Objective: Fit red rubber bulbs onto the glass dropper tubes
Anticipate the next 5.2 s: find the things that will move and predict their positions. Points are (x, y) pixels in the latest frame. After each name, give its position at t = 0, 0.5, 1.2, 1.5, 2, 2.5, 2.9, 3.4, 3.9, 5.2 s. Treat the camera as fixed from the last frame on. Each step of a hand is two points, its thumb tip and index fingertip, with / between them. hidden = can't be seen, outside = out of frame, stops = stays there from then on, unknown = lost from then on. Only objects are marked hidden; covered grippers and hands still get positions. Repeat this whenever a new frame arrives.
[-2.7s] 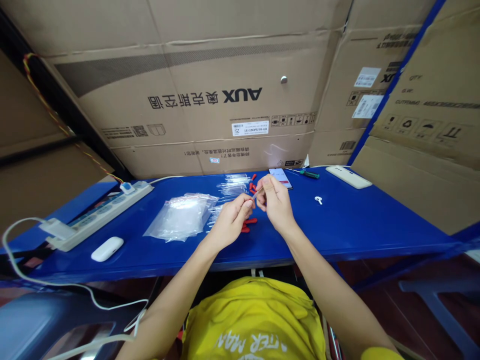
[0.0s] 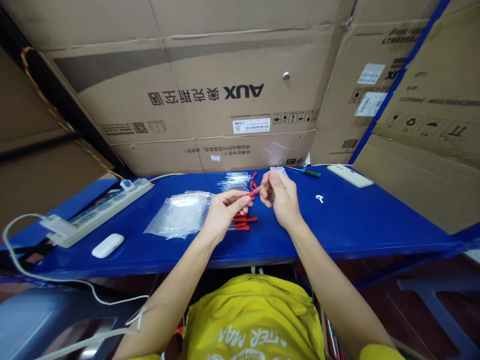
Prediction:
glass dropper with red bulb: (257, 191) (253, 191) (248, 187) (233, 180) (236, 193) (239, 194) (231, 195) (231, 201) stops
left hand: (253, 198)/(251, 197) (252, 196)/(250, 195) (247, 195)/(243, 187) (230, 184)/(226, 179) (239, 199)/(229, 186) (239, 196)/(239, 199) (223, 186)/(223, 188) (228, 196)/(230, 198) (227, 202)/(234, 202) (223, 195)/(226, 192)
right hand: (272, 172)/(264, 184) (269, 174)/(261, 187) (265, 171)/(258, 180) (253, 180)/(252, 180) (240, 195)/(237, 187) (244, 191)/(248, 189) (244, 189)/(248, 189) (239, 196)/(241, 198) (253, 183)/(250, 183) (249, 185)/(246, 185)

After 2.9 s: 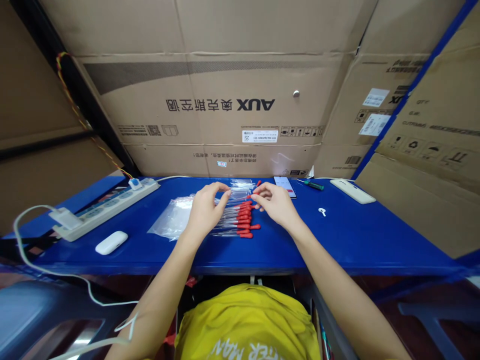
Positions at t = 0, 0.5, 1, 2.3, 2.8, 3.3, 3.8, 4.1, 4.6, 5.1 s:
red rubber bulb: hidden hidden hidden (220, 184) (220, 184) (219, 175) (215, 164) (237, 190) (245, 191) (251, 193)
clear glass dropper tube: hidden hidden hidden (250, 189) (252, 174) hidden hidden hidden hidden hidden
left hand: (230, 192)/(230, 194) (233, 202)/(235, 204) (232, 208)/(238, 208) (228, 201)/(231, 198) (225, 200)/(228, 200) (227, 201)/(229, 202) (221, 196)/(222, 193) (224, 198)/(225, 197) (226, 199)/(228, 201) (227, 199)/(229, 201)
right hand: (250, 197)/(253, 197) (243, 203)/(245, 205) (258, 191)/(254, 191) (254, 193)/(251, 192) (252, 158)/(255, 162) (222, 180)/(223, 177) (220, 172)/(219, 169) (240, 195)/(239, 192) (241, 199)/(246, 200) (253, 202)/(251, 199)

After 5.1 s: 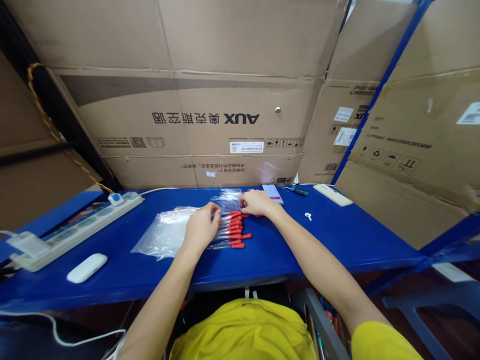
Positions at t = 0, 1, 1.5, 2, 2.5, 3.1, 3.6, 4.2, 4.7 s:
red rubber bulb: (242, 203) (233, 205) (233, 202) (229, 205) (234, 208) (238, 209) (238, 216) (236, 212) (237, 208)
left hand: (218, 210)/(220, 212) (237, 207)/(234, 204) (233, 203)/(232, 201) (232, 202)/(233, 201) (236, 207)/(236, 204) (239, 208)/(238, 206) (240, 214)/(241, 213) (240, 212)/(238, 209) (233, 204)/(236, 201)
right hand: (244, 211)/(241, 208) (248, 205)/(241, 206) (245, 205)/(240, 204) (244, 208)/(234, 204) (246, 211)/(237, 209) (248, 212)/(238, 210) (250, 215)/(241, 214) (255, 210)/(253, 216) (256, 209)/(251, 212)

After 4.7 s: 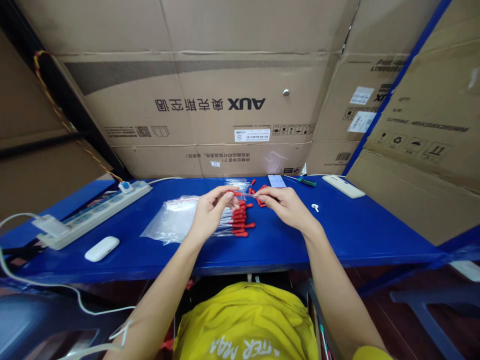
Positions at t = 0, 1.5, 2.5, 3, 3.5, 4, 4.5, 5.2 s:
red rubber bulb: (235, 194) (228, 199) (231, 193) (233, 197) (234, 199) (235, 202) (241, 203) (233, 195)
left hand: (235, 192)/(239, 190) (238, 199)/(237, 198) (235, 195)/(234, 189) (236, 199)/(236, 193) (237, 201)/(237, 197) (240, 202)/(238, 201) (240, 207)/(241, 205) (240, 200)/(235, 191)
right hand: (259, 198)/(254, 201) (253, 201)/(245, 204) (258, 195)/(252, 201) (258, 197)/(254, 202) (257, 199)/(252, 204) (255, 201)/(250, 206) (253, 203)/(249, 210) (252, 203)/(252, 204)

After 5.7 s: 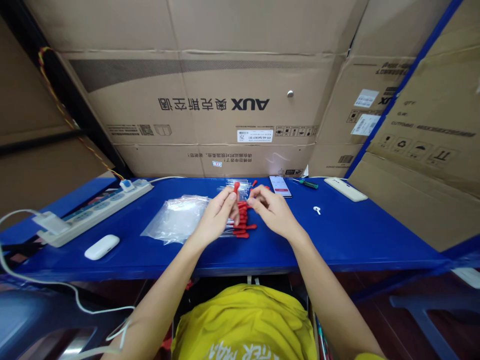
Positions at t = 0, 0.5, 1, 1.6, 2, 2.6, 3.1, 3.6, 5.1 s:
red rubber bulb: (236, 187) (252, 202) (252, 207) (251, 208) (253, 208) (256, 212) stops
clear glass dropper tube: (236, 200) (245, 208) (246, 210) (245, 211) (246, 212) (250, 215) stops
left hand: (239, 195)/(239, 207) (247, 209)/(245, 217) (249, 212)/(249, 219) (249, 214)/(247, 221) (250, 214)/(248, 222) (254, 217)/(243, 231) (255, 219)/(247, 232) stops
right hand: (246, 202)/(247, 203) (254, 200)/(253, 198) (255, 206)/(253, 204) (253, 208)/(252, 207) (254, 208)/(252, 208) (259, 214)/(258, 209) (258, 216)/(259, 213) stops

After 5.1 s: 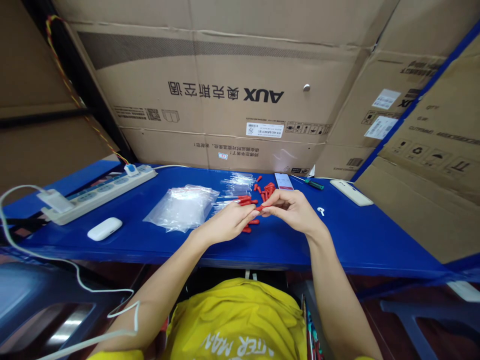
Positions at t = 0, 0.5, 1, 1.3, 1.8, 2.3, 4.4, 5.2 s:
red rubber bulb: (260, 208) (259, 208) (266, 200) (269, 198) (270, 202) (267, 203) hidden hidden
clear glass dropper tube: (254, 210) (254, 210) (255, 203) (256, 200) (257, 203) (257, 204) hidden hidden
left hand: (260, 214)/(252, 224) (259, 213)/(251, 223) (257, 208)/(252, 208) (253, 203)/(254, 205) (254, 206)/(256, 211) (259, 205)/(254, 217) (216, 186)/(246, 169) (224, 175)/(232, 179)
right hand: (262, 210)/(265, 208) (259, 211)/(262, 210) (262, 205)/(263, 199) (264, 204)/(264, 197) (262, 207)/(262, 202) (260, 208)/(260, 203) (214, 184)/(212, 155) (246, 179)/(244, 180)

